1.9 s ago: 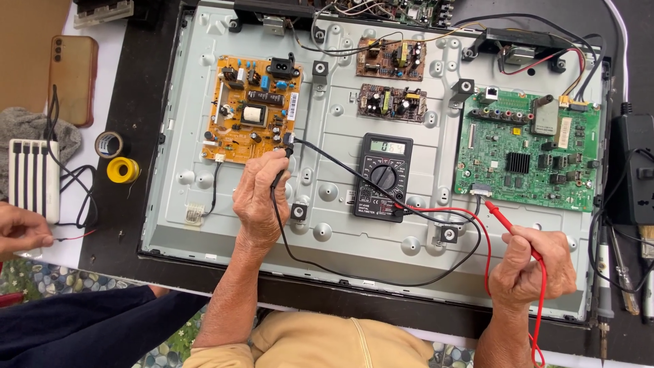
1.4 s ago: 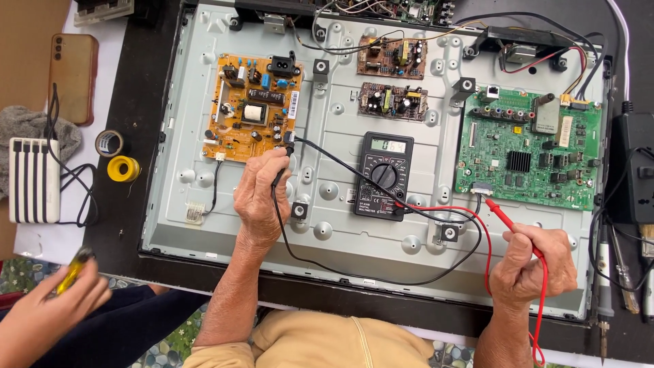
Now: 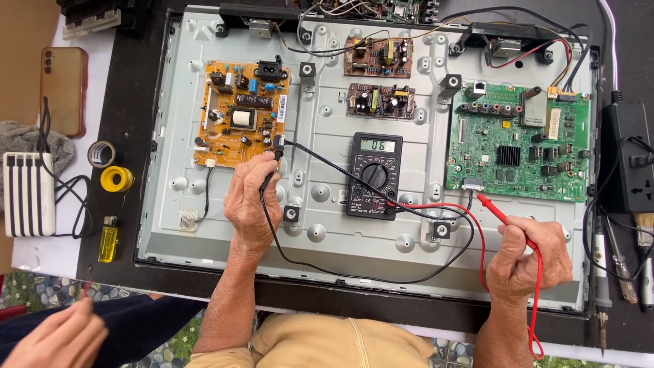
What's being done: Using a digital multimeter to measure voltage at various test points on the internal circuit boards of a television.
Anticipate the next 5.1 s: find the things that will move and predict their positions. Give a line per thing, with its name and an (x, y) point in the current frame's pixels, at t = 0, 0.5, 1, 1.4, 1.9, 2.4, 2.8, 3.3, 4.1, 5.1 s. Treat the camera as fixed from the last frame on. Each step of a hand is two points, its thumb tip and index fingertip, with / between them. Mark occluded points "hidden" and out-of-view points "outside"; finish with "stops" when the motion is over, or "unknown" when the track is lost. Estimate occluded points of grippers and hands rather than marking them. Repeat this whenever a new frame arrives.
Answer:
red multimeter probe: (495, 211) (495, 211) (495, 210) (496, 209) (505, 214) (501, 210) (504, 208) (513, 182) (522, 169) (522, 171)
right hand: (522, 225)/(512, 222) (520, 227)/(511, 225) (520, 227)/(512, 223) (520, 226)/(513, 222) (522, 234)/(518, 225) (514, 230)/(510, 222) (523, 221)/(514, 214) (557, 174)/(537, 182) (564, 154)/(545, 161) (562, 160)/(543, 167)

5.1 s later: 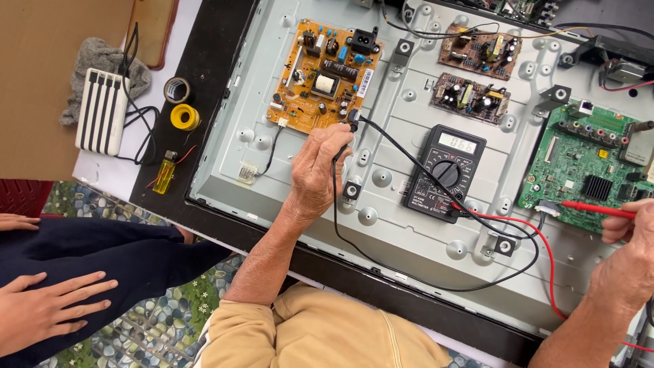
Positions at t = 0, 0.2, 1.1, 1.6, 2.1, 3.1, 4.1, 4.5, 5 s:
red multimeter probe: (598, 209) (599, 210) (596, 211) (595, 211) (593, 212) (590, 213) (586, 216) (588, 217) (591, 219)
right hand: (652, 208)/(624, 211) outside/(626, 209) (653, 207)/(627, 213) (649, 208)/(623, 214) (651, 211)/(624, 214) (648, 216)/(627, 214) (643, 221)/(624, 216) (646, 226)/(623, 219) (646, 226)/(624, 221)

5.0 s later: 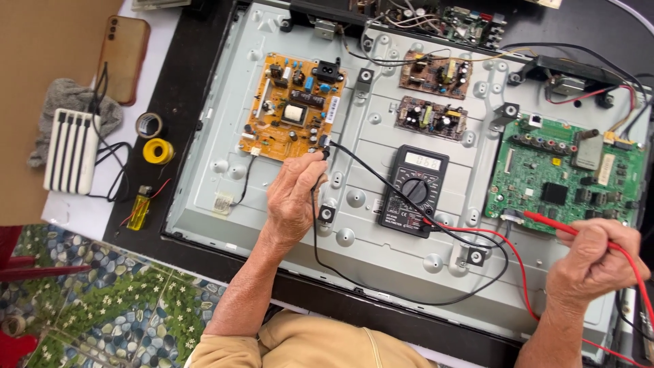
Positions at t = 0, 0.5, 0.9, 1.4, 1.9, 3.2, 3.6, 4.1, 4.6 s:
right hand: (600, 226)/(582, 222) (598, 227)/(579, 225) (600, 228)/(580, 226) (601, 227)/(579, 226) (602, 226)/(578, 225) (603, 226)/(578, 225) (600, 226)/(578, 226) (602, 231)/(579, 228) (612, 238)/(583, 233)

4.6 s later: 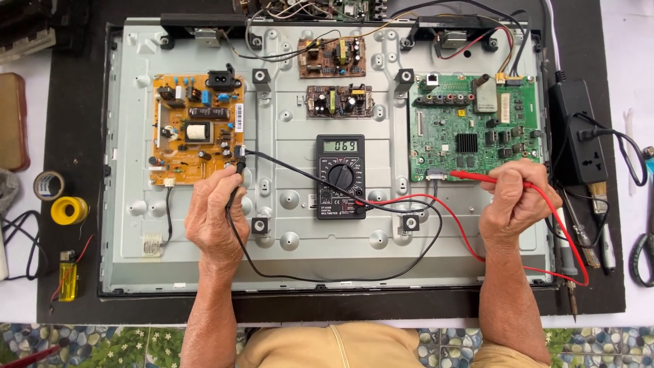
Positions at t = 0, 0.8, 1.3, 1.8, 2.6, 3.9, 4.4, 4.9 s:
red multimeter probe: (475, 177) (474, 179) (468, 182) (476, 185) (474, 183) (490, 176) stops
right hand: (516, 173)/(496, 175) (512, 175)/(494, 178) (501, 178)/(484, 184) (509, 181)/(494, 189) (509, 179)/(493, 183) (524, 181)/(506, 178) unknown

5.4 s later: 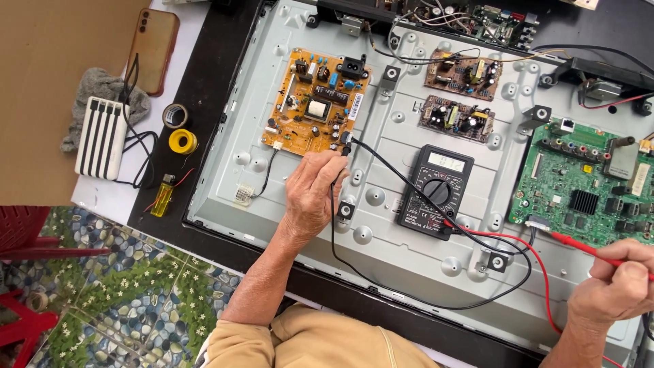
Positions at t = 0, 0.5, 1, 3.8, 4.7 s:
red multimeter probe: (580, 245) (590, 244) (587, 228) hidden hidden
right hand: (632, 264)/(602, 253) (641, 257)/(608, 252) (633, 234)/(609, 228) unknown

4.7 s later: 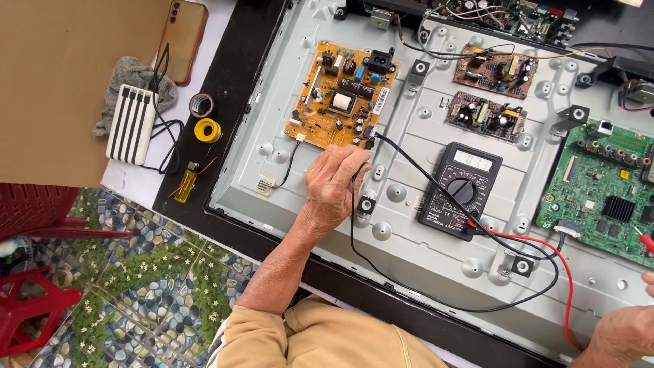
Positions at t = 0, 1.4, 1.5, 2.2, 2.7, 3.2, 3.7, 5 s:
red multimeter probe: hidden (640, 253) (640, 254) (627, 264) (633, 256) (621, 267) (624, 272) (611, 271)

